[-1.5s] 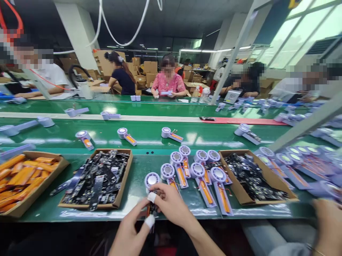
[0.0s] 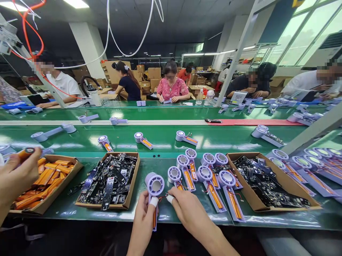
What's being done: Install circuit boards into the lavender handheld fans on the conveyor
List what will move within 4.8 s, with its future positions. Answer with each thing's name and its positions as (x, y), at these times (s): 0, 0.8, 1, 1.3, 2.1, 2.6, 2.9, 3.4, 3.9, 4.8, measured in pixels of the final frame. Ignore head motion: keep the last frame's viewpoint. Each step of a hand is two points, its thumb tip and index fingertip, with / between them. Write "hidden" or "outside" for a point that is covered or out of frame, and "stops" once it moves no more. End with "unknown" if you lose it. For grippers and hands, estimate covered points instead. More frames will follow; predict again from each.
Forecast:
lavender handheld fan: (154, 196) (163, 199) (161, 198) (161, 192) (157, 191) (154, 190) (154, 186) (154, 183) stops
black circuit board: (166, 197) (171, 215) (172, 215) (172, 210) (163, 212) (157, 198) (156, 193) (157, 191) (148, 191) (148, 191)
lavender handheld fan: (176, 180) (176, 180) (176, 180) (176, 180) (176, 180) (176, 180) (176, 180) (176, 180) (177, 183) (179, 200)
black circuit board: hidden hidden hidden hidden hidden hidden hidden hidden (105, 194) (162, 207)
left hand: (156, 196)/(156, 191) (164, 206)/(162, 193) (162, 201)/(161, 193) (160, 199)/(160, 190) (159, 199)/(153, 188) (157, 198)/(155, 192) (158, 192)/(160, 188) (108, 191)/(109, 190) (116, 188)/(117, 182) (170, 204)/(170, 203)
right hand: (173, 199)/(169, 201) (166, 200)/(171, 222) (166, 204)/(166, 212) (171, 213)/(170, 196) (167, 219)/(160, 194) (168, 221)/(161, 195) (167, 210)/(161, 193) (160, 205)/(159, 185) (185, 189)/(176, 189) (179, 201)/(169, 195)

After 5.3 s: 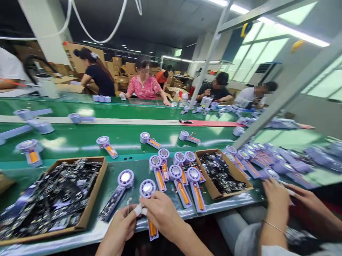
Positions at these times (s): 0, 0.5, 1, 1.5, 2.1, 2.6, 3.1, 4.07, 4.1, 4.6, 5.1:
lavender handheld fan: (150, 203) (147, 199) (149, 204) (149, 204) (148, 205) (152, 206) (145, 208) stops
black circuit board: (130, 212) (131, 211) (133, 210) (135, 210) (138, 206) (139, 209) (132, 211) (132, 215) (132, 214) (133, 212) (136, 212)
right hand: (144, 207)/(137, 207) (146, 203)/(143, 200) (148, 204)/(142, 206) (148, 203)/(142, 207) (146, 203)/(140, 201) (145, 210)/(147, 213) (158, 198)/(154, 190) (147, 210)/(140, 212) (146, 210)/(139, 212) (143, 213)/(138, 216) (147, 207)/(140, 208)

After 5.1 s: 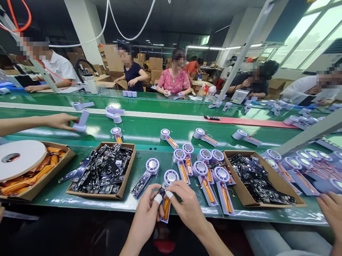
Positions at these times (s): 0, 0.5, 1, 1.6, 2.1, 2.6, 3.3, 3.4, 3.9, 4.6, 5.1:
left hand: (162, 193)/(162, 188) (159, 200)/(165, 190) (160, 195)/(165, 189) (155, 197)/(159, 185) (154, 197)/(163, 186) (155, 199)/(167, 188) (158, 203)/(164, 189) (158, 206)/(165, 191) (160, 204)/(165, 190) (161, 198)/(165, 189) (161, 195)/(167, 186)
right hand: (170, 192)/(165, 192) (170, 192)/(165, 193) (169, 191)/(163, 189) (181, 195)/(169, 190) (172, 196)/(170, 197) (170, 188)/(166, 190) (172, 192)/(167, 197) (172, 192)/(168, 198) (170, 192)/(164, 193) (169, 191)/(161, 187) (170, 187)/(164, 187)

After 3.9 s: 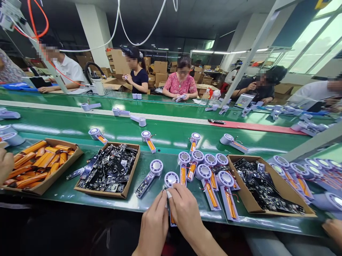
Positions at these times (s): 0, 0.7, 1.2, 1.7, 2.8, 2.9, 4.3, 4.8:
lavender handheld fan: (172, 196) (173, 198) (173, 196) (173, 195) (165, 186) (165, 186) (170, 190) (165, 185)
black circuit board: (165, 192) (159, 199) (165, 197) (188, 213) (189, 193) (184, 194) (175, 205) (174, 203)
left hand: (164, 205)/(169, 191) (164, 199)/(168, 190) (164, 196)/(170, 187) (175, 199)/(173, 191) (167, 190)/(166, 183) (168, 189)/(166, 184) (168, 192)/(169, 188) (163, 193)/(162, 183)
right hand: (174, 194)/(167, 194) (173, 192)/(165, 188) (173, 188)/(167, 189) (176, 193)/(176, 193) (180, 192)/(179, 184) (182, 196)/(179, 198) (173, 207)/(172, 196) (173, 207)/(171, 190)

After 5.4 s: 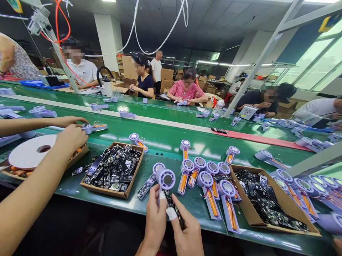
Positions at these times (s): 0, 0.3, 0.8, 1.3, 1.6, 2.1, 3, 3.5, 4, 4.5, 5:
lavender handheld fan: (150, 181) (150, 181) (150, 181) (155, 179) (155, 177) (154, 178) (154, 184) stops
black circuit board: (146, 187) (146, 187) (146, 187) (150, 184) (150, 180) (151, 187) (152, 192) (153, 193) stops
lavender handheld fan: (165, 190) (164, 188) (161, 184) (179, 188) (175, 183) (173, 181) (173, 186) stops
black circuit board: (174, 209) (172, 205) (164, 202) (180, 195) (176, 190) (176, 191) (174, 196) stops
left hand: (163, 194)/(162, 187) (159, 193)/(160, 185) (161, 186)/(161, 180) (161, 193)/(164, 186) (151, 193)/(157, 182) (150, 198)/(151, 185) (152, 204)/(154, 192) (152, 204)/(155, 190) stops
right hand: (172, 210)/(171, 196) (171, 209)/(170, 192) (165, 217)/(165, 184) (177, 204)/(181, 188) (178, 197)/(178, 182) (180, 201)/(177, 186) (176, 206)/(173, 191) stops

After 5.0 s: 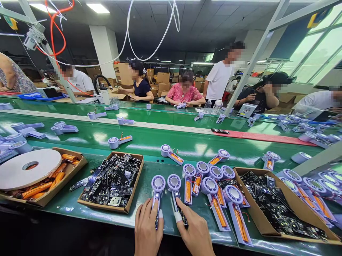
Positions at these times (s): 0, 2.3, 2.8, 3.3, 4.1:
lavender handheld fan: (157, 196) (199, 146) stops
black circuit board: (157, 206) (201, 149) stops
lavender handheld fan: (176, 196) (206, 145) stops
black circuit board: (180, 208) (207, 149) stops
lavender handheld fan: (172, 154) (152, 133) (135, 139) (166, 171) (179, 188)
lavender handheld fan: (119, 141) (119, 141) (128, 136) (155, 175) (162, 197)
right hand: (183, 218)/(176, 198) (151, 142)/(152, 139) (135, 146)/(136, 144) (163, 181)/(163, 177) (176, 206)/(176, 194)

